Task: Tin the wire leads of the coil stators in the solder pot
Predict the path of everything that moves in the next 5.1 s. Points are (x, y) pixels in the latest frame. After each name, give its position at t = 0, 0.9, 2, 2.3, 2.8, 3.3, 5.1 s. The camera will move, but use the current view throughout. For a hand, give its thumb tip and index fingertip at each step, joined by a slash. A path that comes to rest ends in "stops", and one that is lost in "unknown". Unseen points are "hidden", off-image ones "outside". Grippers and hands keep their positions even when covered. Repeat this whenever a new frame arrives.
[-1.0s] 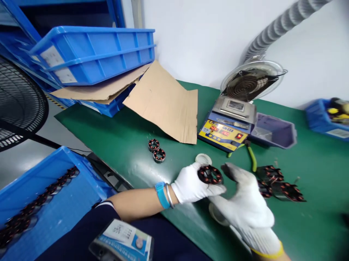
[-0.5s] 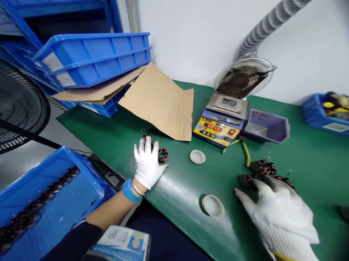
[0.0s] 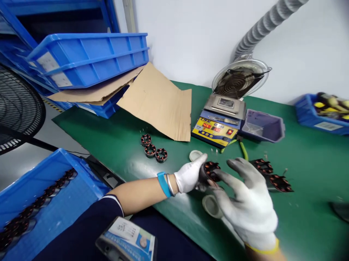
black stator with copper coils: (210, 172) (206, 166) (212, 164) (214, 169) (221, 175) (213, 163) hidden
left hand: (203, 153)/(215, 163) (199, 148)/(195, 158) (218, 172)/(216, 156) (214, 165)/(221, 162) (210, 162)/(205, 163) (226, 204)/(211, 198) (228, 211)/(227, 188)
right hand: (214, 184)/(216, 177) (220, 175)/(220, 173) (221, 181)/(228, 160) (206, 177)/(217, 157) (215, 181)/(223, 161) (211, 167)/(215, 155) unknown

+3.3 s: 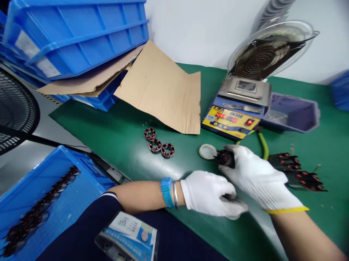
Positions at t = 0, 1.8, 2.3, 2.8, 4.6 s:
black stator with copper coils: (225, 158) hidden (268, 68) (222, 164) (178, 156)
black stator with copper coils: (304, 181) (304, 181) (304, 181) (304, 181) (221, 194)
left hand: (244, 208)/(225, 199) (245, 214)/(243, 187) (241, 208)/(239, 184) (241, 188)/(225, 155) (225, 166)/(236, 194)

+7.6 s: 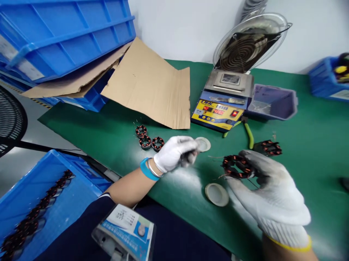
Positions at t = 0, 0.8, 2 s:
black stator with copper coils: (238, 167) (229, 170) (220, 148)
left hand: (211, 143)/(200, 154) (218, 162)/(207, 165) (225, 185)/(206, 180)
right hand: (226, 172)/(239, 156) (219, 173)/(228, 164) (217, 152)/(217, 139)

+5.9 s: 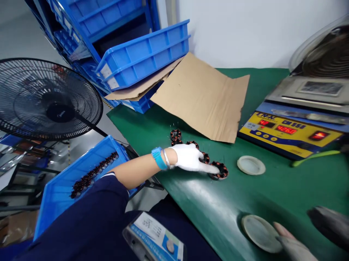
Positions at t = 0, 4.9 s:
left hand: (224, 173)/(199, 166) (120, 156)/(118, 155)

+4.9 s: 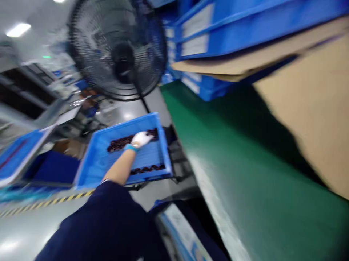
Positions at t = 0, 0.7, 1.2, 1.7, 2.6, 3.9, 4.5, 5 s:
left hand: (159, 137)/(156, 134) (271, 231)/(289, 240) (301, 255)/outside unknown

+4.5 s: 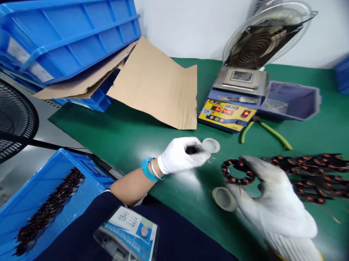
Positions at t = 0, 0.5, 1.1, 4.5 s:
black stator with copper coils: (238, 171) (239, 161) (238, 145) (173, 138)
left hand: (214, 158)/(206, 158) (191, 126)/(188, 136) (192, 131)/(190, 137) (195, 137)/(206, 146)
right hand: (232, 178)/(239, 157) (231, 168)/(235, 153) (223, 148)/(230, 133) unknown

